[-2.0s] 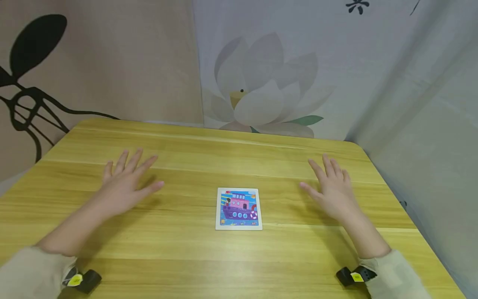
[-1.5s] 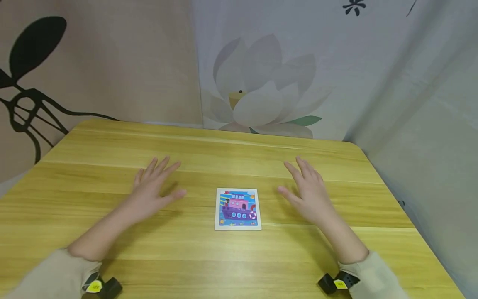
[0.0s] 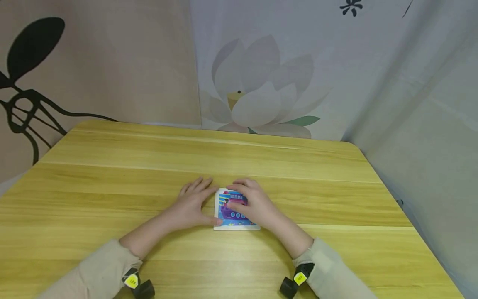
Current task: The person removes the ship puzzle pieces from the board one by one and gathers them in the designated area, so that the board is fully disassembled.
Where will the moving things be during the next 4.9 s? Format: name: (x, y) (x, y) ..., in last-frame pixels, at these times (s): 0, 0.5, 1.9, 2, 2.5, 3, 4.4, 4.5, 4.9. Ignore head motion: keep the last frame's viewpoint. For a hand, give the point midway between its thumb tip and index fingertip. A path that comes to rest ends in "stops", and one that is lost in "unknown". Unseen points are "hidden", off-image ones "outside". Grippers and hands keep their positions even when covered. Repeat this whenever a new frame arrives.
blue and white striped corner puzzle piece: (225, 197) (224, 197) (226, 196) (225, 195) (226, 195) (226, 197) (264, 190) stops
right hand: (222, 196) (217, 197) (217, 196) (217, 196) (217, 196) (223, 191) (261, 184) stops

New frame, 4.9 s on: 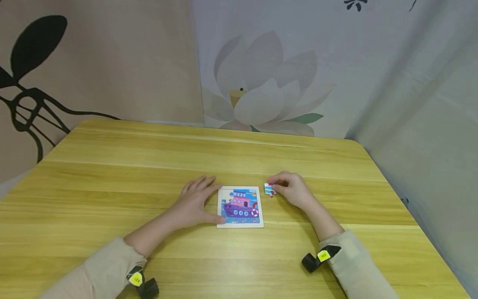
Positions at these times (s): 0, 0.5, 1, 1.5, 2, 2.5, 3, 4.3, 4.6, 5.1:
blue puzzle piece with cabin windows: (240, 194) (240, 194) (240, 194) (240, 194) (239, 194) (240, 193) (240, 193) (247, 190) (258, 188) (277, 184)
right hand: (265, 184) (265, 186) (260, 181) (238, 192) (229, 195) (229, 196) (229, 195) (242, 187) (255, 186) (273, 183)

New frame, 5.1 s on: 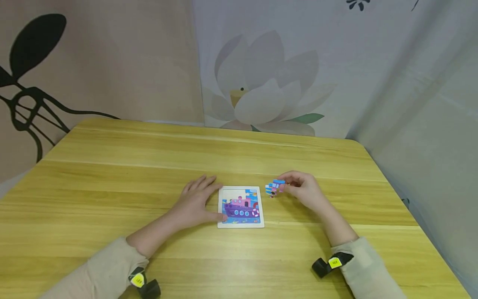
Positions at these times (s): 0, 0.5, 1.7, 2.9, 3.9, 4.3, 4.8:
blue puzzle piece with cabin windows: (278, 184) (285, 187) (284, 191) stops
right hand: (274, 183) (282, 184) (281, 185) (247, 198) (243, 198) stops

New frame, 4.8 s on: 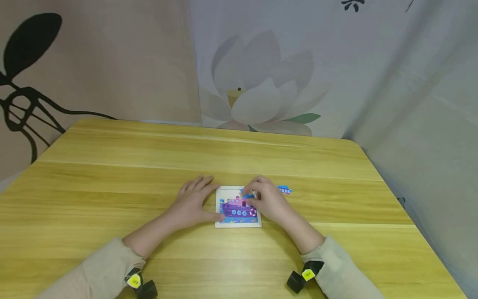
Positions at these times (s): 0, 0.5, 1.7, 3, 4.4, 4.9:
blue corner puzzle piece with orange patch: (249, 194) (248, 192) (278, 187) (300, 189) stops
right hand: (239, 197) (241, 193) (273, 185) (295, 186) (295, 179) (275, 182)

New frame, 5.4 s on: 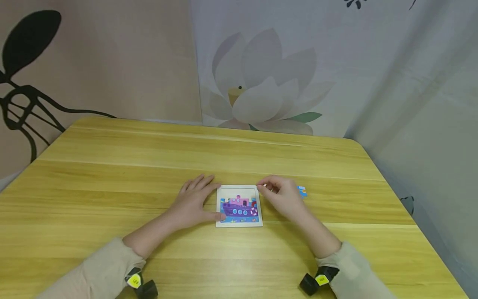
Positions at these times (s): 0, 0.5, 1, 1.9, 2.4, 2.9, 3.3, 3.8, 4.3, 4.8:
purple and blue ship bow puzzle piece: (227, 205) (227, 205) (227, 205) (227, 205) (227, 204) (227, 204) (228, 203) (235, 196) (253, 195) (265, 198)
right hand: (253, 187) (238, 193) (229, 200) (224, 204) (225, 203) (226, 201) (226, 199) (233, 192) (251, 191) (263, 195)

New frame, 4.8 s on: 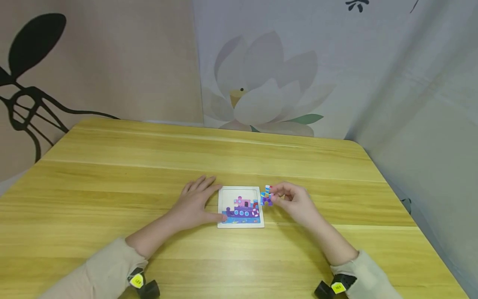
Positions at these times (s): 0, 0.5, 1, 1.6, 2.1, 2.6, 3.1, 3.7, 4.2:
right hand: (265, 196) (271, 202) (270, 203) (270, 204) (261, 200) (248, 209) stops

